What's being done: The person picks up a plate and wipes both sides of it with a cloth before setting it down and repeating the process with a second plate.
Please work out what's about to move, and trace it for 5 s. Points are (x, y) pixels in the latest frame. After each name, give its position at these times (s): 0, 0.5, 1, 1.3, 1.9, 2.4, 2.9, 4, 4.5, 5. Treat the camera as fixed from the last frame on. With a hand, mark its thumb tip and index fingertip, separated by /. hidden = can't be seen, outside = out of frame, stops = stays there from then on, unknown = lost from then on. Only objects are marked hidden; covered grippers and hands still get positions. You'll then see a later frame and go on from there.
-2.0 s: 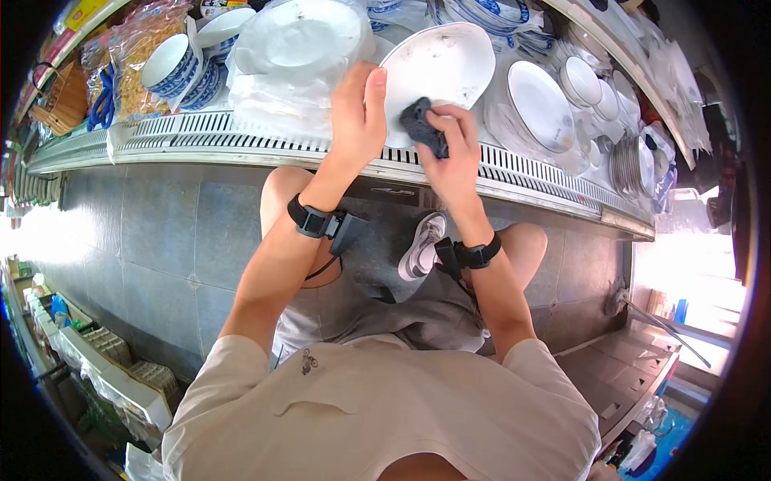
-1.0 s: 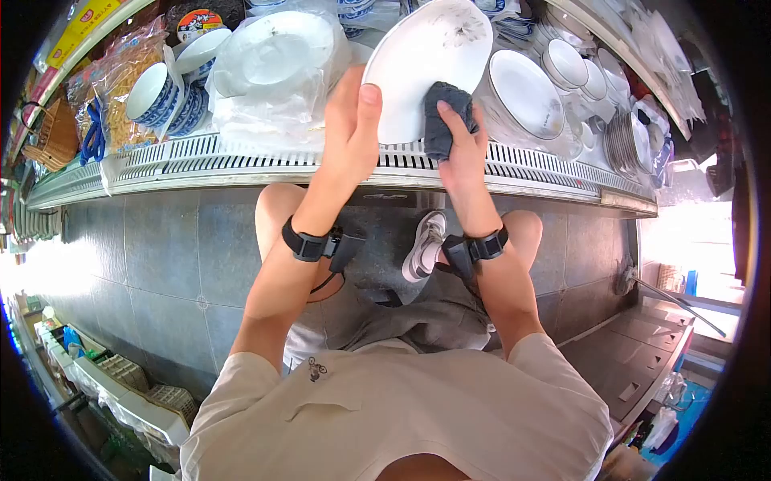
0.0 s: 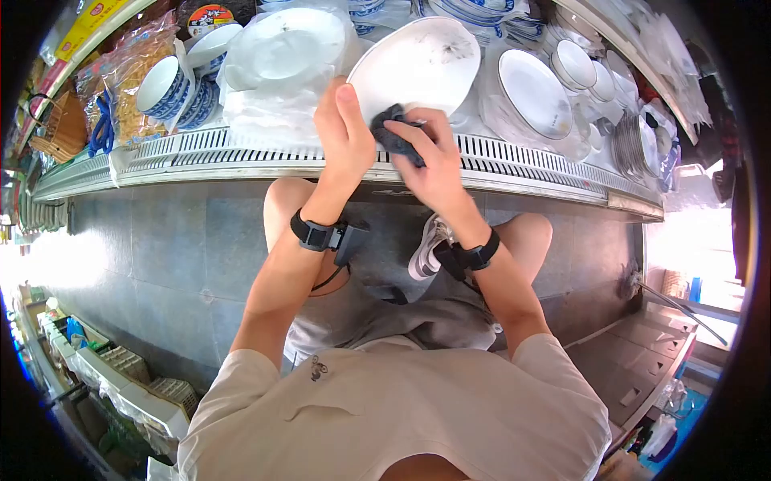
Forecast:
white ceramic plate: (414, 72) (407, 70) (431, 97) (415, 78) (448, 97) (482, 144) (482, 124) (431, 90) (430, 94) (433, 97)
dark gray cloth: (396, 133) (400, 132) (461, 96) (397, 131) (497, 114) (538, 191) (543, 194) (492, 105) (486, 106) (478, 109)
left hand: (340, 83)/(360, 96) (339, 80)/(362, 96) (364, 92)/(378, 106) (335, 84)/(364, 80) (412, 104)/(399, 96) (435, 140)/(443, 122) (393, 71)/(429, 75) (418, 111)/(420, 101) (419, 118)/(420, 108) (425, 122)/(426, 112)
right hand: (400, 151)/(396, 122) (400, 148)/(398, 117) (449, 112)/(457, 82) (396, 158)/(388, 125) (487, 111)/(498, 89) (554, 134)/(513, 112) (561, 154)/(528, 111) (480, 97)/(495, 78) (471, 102)/(482, 82) (470, 100)/(481, 85)

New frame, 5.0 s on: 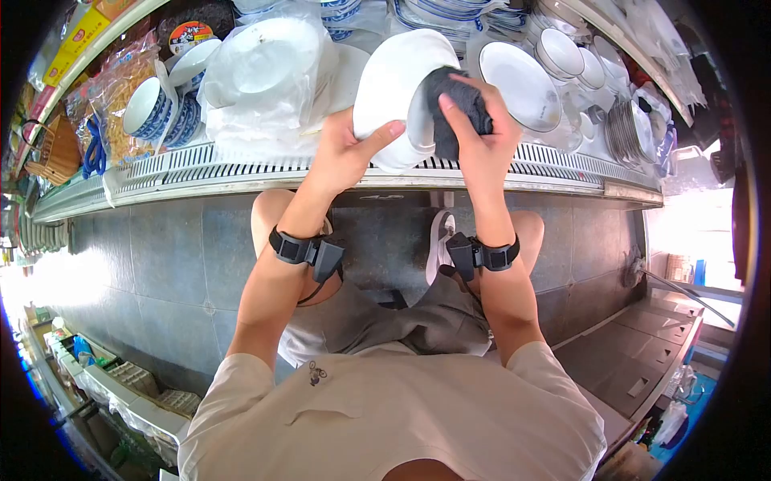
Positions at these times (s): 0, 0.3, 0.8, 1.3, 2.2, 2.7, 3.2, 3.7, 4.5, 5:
white ceramic plate: (407, 100) (406, 101) (404, 99) (394, 82) (368, 75) (368, 79) (385, 88) (395, 95) stops
dark gray cloth: (454, 108) (451, 115) (440, 128) (450, 124) (441, 120) (449, 114) (471, 110) (484, 113) (462, 133) (452, 140)
left hand: (399, 126)/(401, 115) (400, 125)/(402, 112) (395, 121)/(397, 114) (378, 111)/(380, 101) (339, 88)/(349, 73) (343, 90)/(351, 74) (355, 94)/(367, 82) (358, 99)/(371, 84) (350, 94)/(366, 81) (342, 94)/(358, 80)
right hand: (446, 99)/(456, 83) (448, 100)/(455, 82) (433, 135)/(431, 107) (443, 124)/(447, 102) (432, 120)/(453, 98) (444, 109)/(462, 92) (463, 104)/(478, 88) (480, 105)/(493, 93) (450, 143)/(465, 113) (441, 157)/(452, 124)

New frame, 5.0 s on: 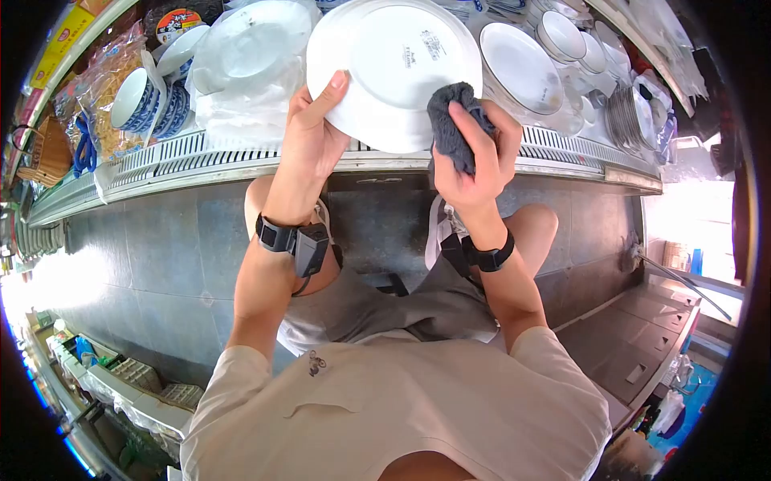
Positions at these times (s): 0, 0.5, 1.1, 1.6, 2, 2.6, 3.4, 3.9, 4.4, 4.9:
white ceramic plate: (394, 72) (396, 83) (401, 83) (409, 107) (412, 72) (375, 65) (386, 75) (390, 74) (388, 80) (400, 95)
dark gray cloth: (455, 121) (483, 110) (467, 130) (513, 112) (503, 113) (446, 108) (479, 100) (457, 115) (448, 124) (495, 110)
left hand: (337, 74)/(354, 59) (347, 83)/(360, 68) (337, 80)/(352, 66) (349, 103)/(365, 88) (355, 85)/(374, 60) (353, 79)/(344, 50) (354, 84)/(355, 56) (349, 82)/(350, 54) (358, 89)/(356, 61) (377, 103)/(378, 72)
right hand: (443, 139)/(456, 105) (469, 111)/(489, 86) (448, 151)/(467, 114) (496, 104)/(505, 86) (484, 100)/(483, 92) (425, 108)/(458, 73) (466, 95)/(487, 77) (441, 126)/(464, 94) (430, 135)/(450, 106) (486, 101)/(502, 87)

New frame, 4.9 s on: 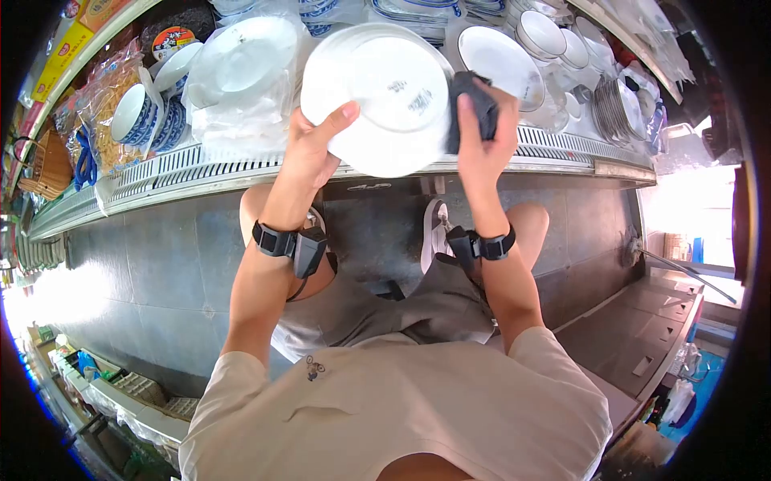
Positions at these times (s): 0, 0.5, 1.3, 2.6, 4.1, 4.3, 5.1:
white ceramic plate: (378, 100) (381, 111) (396, 125) (361, 83) stops
dark gray cloth: (471, 108) (479, 105) (490, 106) (398, 119) (450, 91) (420, 103) (377, 131)
left hand: (356, 108)/(358, 80) (349, 116)/(355, 85) (353, 129)/(366, 95) (338, 88)/(339, 72) stops
right hand: (461, 100)/(476, 85) (469, 94)/(477, 89) (488, 91)/(485, 81) (381, 133)/(402, 99) (434, 84)/(450, 81) (407, 105)/(423, 96) (372, 155)/(371, 124)

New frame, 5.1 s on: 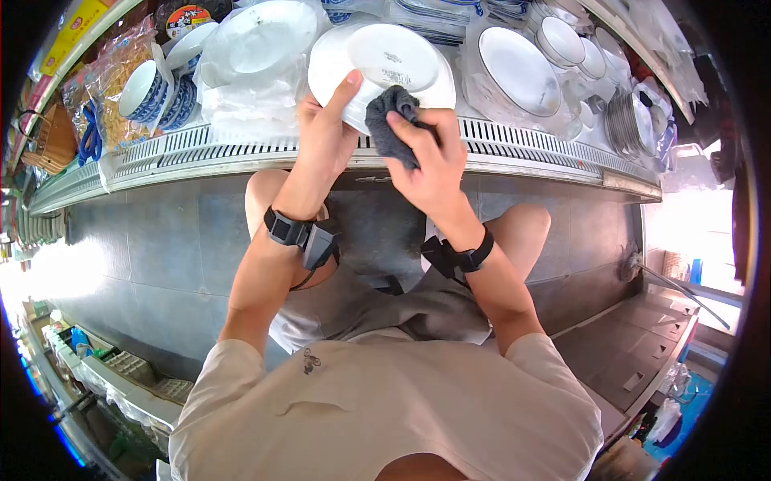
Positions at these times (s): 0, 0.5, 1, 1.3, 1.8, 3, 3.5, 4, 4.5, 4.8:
white ceramic plate: (382, 79) (380, 80) (401, 90) (390, 85) (401, 96) (402, 105) (401, 72) (373, 75) (389, 84) (392, 85)
dark gray cloth: (395, 123) (458, 100) (494, 92) (424, 121) (497, 93) (499, 100) (483, 112) (453, 103) (484, 93) (423, 127)
left hand: (352, 74)/(358, 59) (350, 75)/(358, 60) (367, 86)/(378, 69) (360, 76)/(369, 64) (361, 88)/(371, 72) (350, 93)/(364, 75) (346, 71)/(363, 62) (340, 69)/(352, 61) (341, 75)/(358, 65) (345, 70)/(359, 60)
right hand: (387, 146)/(390, 115) (442, 95)/(462, 90) (486, 79)/(499, 90) (409, 136)/(427, 116) (489, 79)/(502, 88) (491, 85)/(501, 75) (475, 95)/(484, 86) (438, 104)/(464, 87) (472, 87)/(488, 74) (415, 154)/(420, 115)

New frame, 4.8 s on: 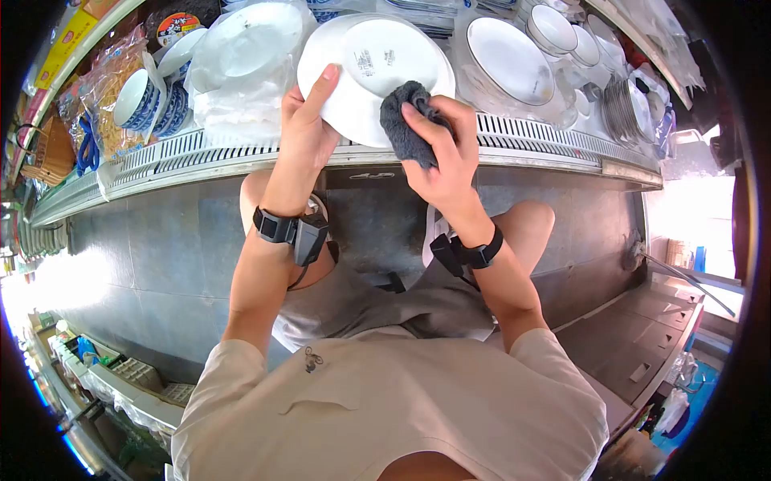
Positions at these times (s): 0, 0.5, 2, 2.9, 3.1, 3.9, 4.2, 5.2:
white ceramic plate: (377, 79) (379, 84) (389, 93) (371, 66) (357, 69) (382, 87) stops
dark gray cloth: (410, 120) (464, 97) (492, 86) (467, 89) (447, 90) (483, 80) (405, 127) (459, 94)
left hand: (328, 68)/(343, 57) (336, 76)/(351, 67) (329, 83)/(348, 69) (347, 68)/(350, 48) (332, 66)/(337, 50) (344, 78)/(353, 57) stops
right hand: (404, 148)/(405, 108) (450, 91)/(469, 73) (478, 74)/(491, 64) (447, 80)/(480, 70) (426, 85)/(450, 67) (469, 75)/(484, 65) (406, 147)/(405, 111) (440, 97)/(460, 74)

